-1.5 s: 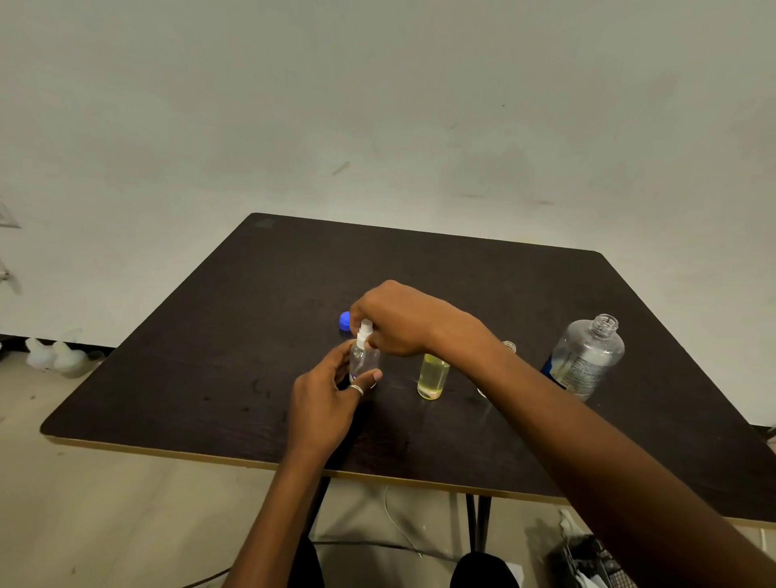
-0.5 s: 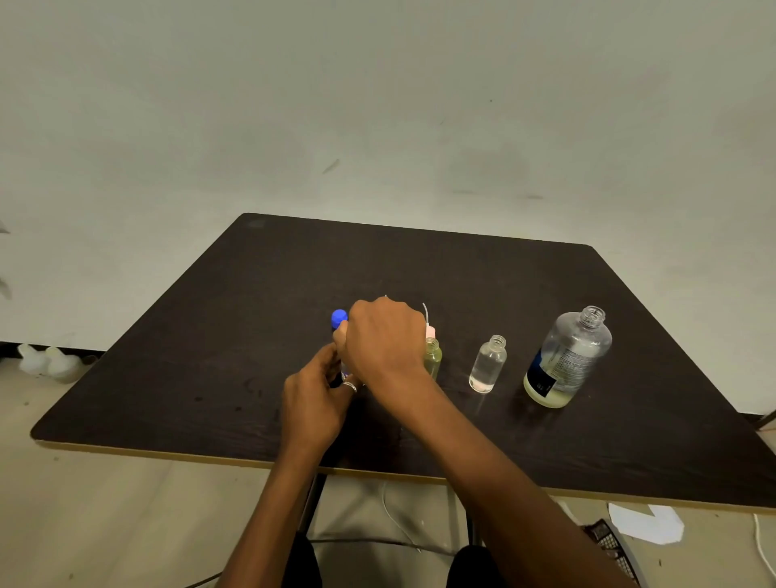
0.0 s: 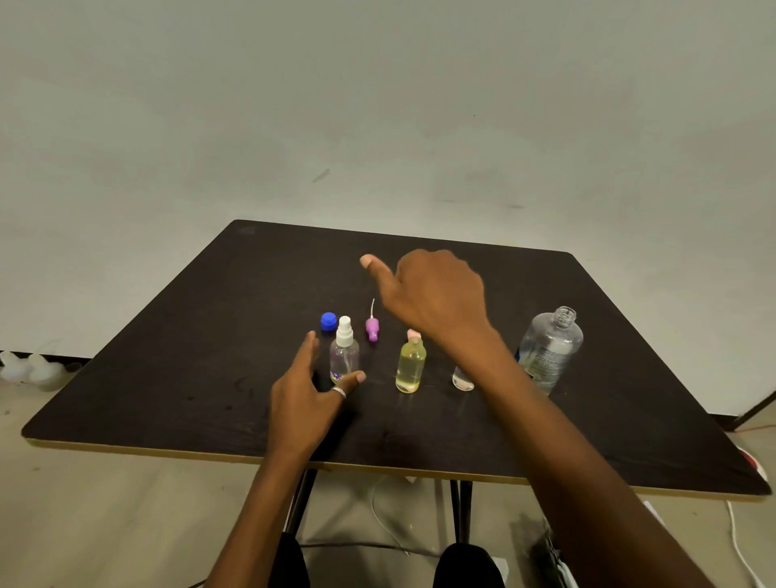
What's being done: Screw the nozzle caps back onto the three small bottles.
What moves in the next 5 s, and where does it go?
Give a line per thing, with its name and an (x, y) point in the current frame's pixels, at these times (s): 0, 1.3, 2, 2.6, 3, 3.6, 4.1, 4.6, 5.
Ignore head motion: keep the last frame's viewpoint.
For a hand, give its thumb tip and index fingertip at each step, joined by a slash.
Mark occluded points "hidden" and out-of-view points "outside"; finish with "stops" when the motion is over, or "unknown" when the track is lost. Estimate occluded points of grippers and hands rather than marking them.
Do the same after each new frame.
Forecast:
purple spray nozzle cap: (372, 327) (374, 324) (442, 263) (418, 317) (412, 331) stops
left hand: (358, 377)/(311, 337) (421, 373)/(406, 351) (420, 372)/(406, 347) (421, 372)/(406, 346) (420, 372)/(405, 347) stops
right hand: (371, 254)/(413, 297) (366, 328)/(384, 328) (436, 279)/(427, 269) (420, 328)/(403, 319) (417, 334)/(397, 331) (411, 339)/(397, 337) (392, 336)/(421, 335) (407, 345)/(401, 338) (401, 341)/(413, 334)

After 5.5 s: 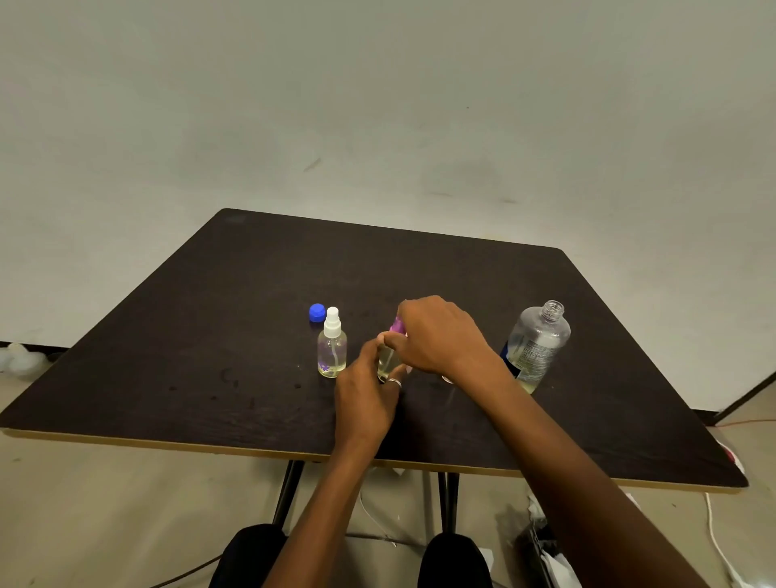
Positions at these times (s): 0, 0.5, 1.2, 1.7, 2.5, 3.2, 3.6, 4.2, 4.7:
light pink spray nozzle cap: (405, 328) (405, 328) (405, 328) (405, 328) (406, 333) (445, 276) (500, 261) (467, 320) (460, 335)
left hand: (405, 369)/(392, 345) (410, 389)/(377, 351) (484, 372)/(442, 334) (469, 376)/(454, 353) (464, 384)/(449, 354) (465, 384)/(448, 356) (464, 383)/(448, 356) (464, 384)/(449, 356) (460, 377)/(445, 353)
right hand: (379, 333)/(402, 331) (444, 261)/(466, 287) (485, 257)/(494, 273) (466, 271)/(474, 282) (397, 317)/(425, 330) (431, 289)/(439, 273) (494, 280)/(480, 268) (469, 328)/(452, 322) (462, 340)/(445, 339)

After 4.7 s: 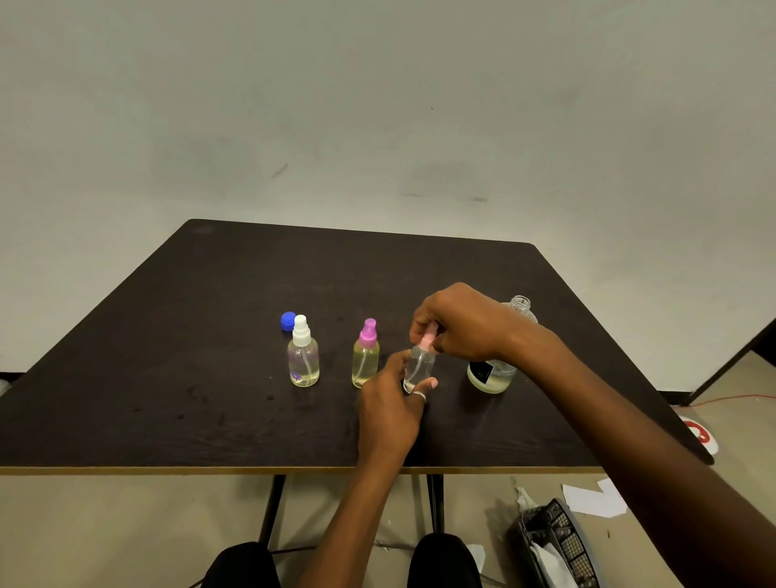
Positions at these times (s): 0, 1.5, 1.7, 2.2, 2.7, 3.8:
right hand: (432, 341)/(415, 341) (415, 337)/(417, 334) (401, 328)/(443, 334) (431, 336)/(408, 335) (417, 339)/(412, 329) (417, 348)/(414, 341)

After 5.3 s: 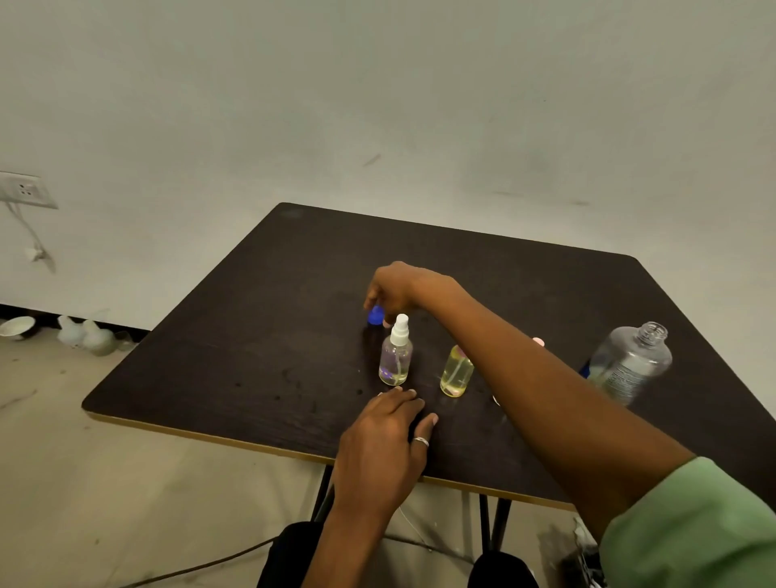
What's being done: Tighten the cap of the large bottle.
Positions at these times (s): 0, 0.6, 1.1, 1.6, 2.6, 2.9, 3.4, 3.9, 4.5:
blue screw cap: (377, 315) (407, 287) (615, 251) (676, 318) (638, 322) (635, 321) (633, 330) (637, 320) (643, 315)
left hand: (431, 418)/(421, 400) (429, 419)/(419, 400) (565, 462)/(554, 430) (649, 410)/(569, 343) (616, 397)/(581, 352) stops
right hand: (387, 314)/(368, 309) (413, 294)/(396, 286) (615, 264)/(596, 245) (677, 331)/(651, 312) (639, 329)/(613, 314) (632, 326)/(609, 309) (601, 306)/(671, 325) (628, 326)/(605, 308) (600, 298)/(663, 325)

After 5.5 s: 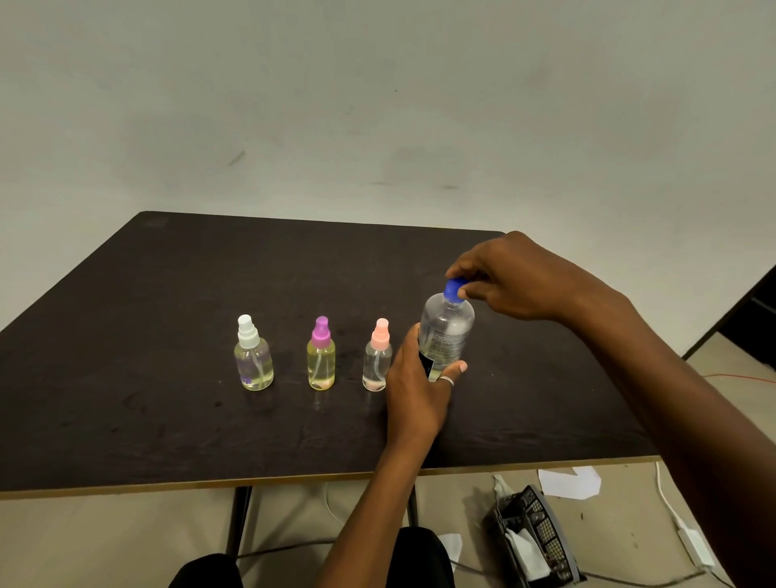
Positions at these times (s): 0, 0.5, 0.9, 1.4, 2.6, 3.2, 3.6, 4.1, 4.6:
left hand: (465, 362)/(431, 326) (465, 361)/(431, 325) (466, 361)/(435, 326) (466, 361)/(429, 324) (466, 361)/(429, 325) (466, 362)/(433, 326) (466, 361)/(436, 329) (458, 364)/(434, 326) (464, 372)/(414, 330)
right hand: (461, 288)/(448, 277) (432, 279)/(470, 290) (428, 282)/(477, 292) (458, 293)/(438, 280) (457, 288)/(438, 273) (442, 286)/(450, 286) (433, 275)/(470, 294) (444, 272)/(464, 288) (436, 270)/(456, 288)

